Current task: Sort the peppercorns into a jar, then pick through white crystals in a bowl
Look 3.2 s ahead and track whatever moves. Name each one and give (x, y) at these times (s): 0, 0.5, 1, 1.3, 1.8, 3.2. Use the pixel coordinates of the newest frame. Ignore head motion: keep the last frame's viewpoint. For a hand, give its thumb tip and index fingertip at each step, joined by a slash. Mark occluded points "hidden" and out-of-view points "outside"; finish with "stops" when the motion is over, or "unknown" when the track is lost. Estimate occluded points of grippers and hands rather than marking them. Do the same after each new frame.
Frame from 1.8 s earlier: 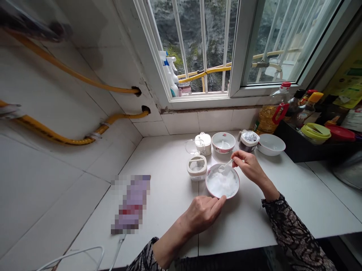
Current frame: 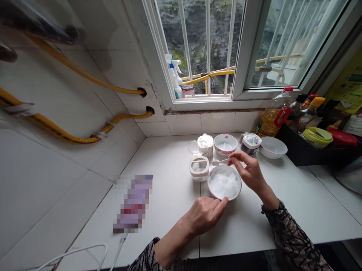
small white plastic spoon: (221, 161) (224, 172) (229, 167) (228, 168) (223, 163) (232, 171)
right hand: (231, 158)/(229, 159) (228, 168)/(223, 172) (232, 161)/(231, 164) (232, 161)/(232, 163) (232, 157)/(232, 158) (241, 166)/(237, 168)

